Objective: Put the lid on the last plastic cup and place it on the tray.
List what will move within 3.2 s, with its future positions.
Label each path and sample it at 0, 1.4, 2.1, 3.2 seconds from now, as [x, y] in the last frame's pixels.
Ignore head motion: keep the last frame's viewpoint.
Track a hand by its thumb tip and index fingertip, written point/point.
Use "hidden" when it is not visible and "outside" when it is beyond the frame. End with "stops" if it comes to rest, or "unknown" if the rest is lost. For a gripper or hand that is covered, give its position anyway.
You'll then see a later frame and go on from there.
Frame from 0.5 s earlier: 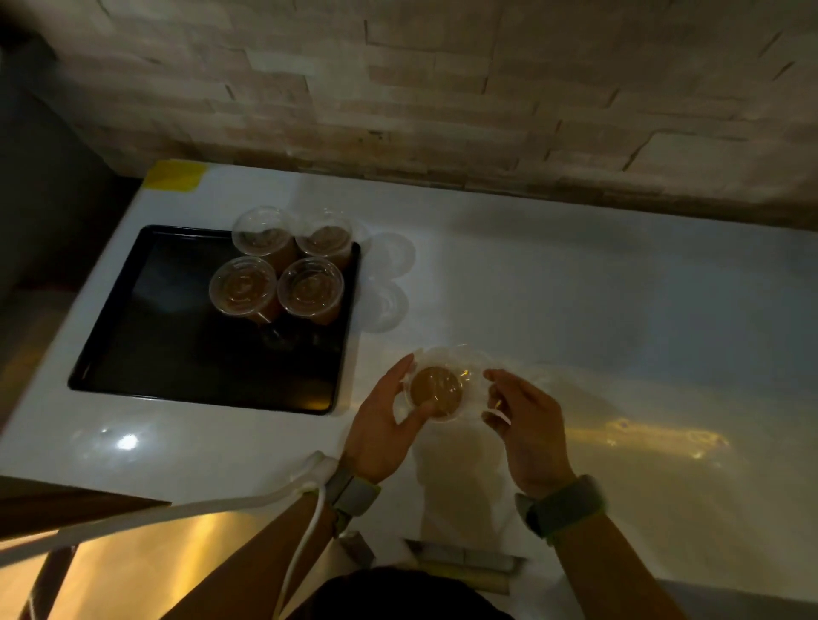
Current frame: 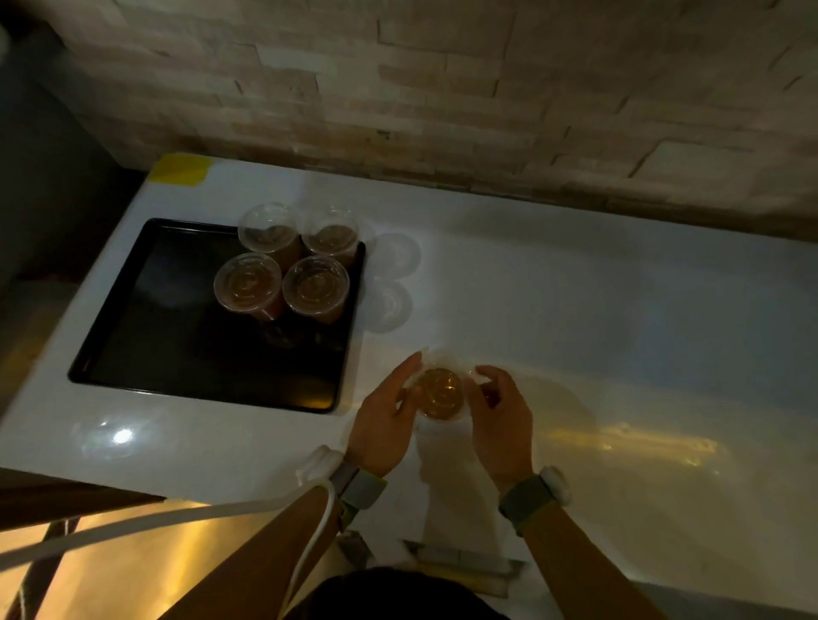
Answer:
clear plastic cup with brown drink: [441, 390] [440, 393] [378, 387] [269, 353]
clear plastic lid: [444, 381] [444, 390] [381, 386] [270, 349]
left hand: [418, 387]/[418, 354] [419, 386]/[427, 354] [352, 377]/[370, 380] [238, 345]/[258, 345]
right hand: [468, 379]/[474, 369] [422, 416]/[457, 360] [366, 403]/[411, 350] [244, 377]/[295, 332]

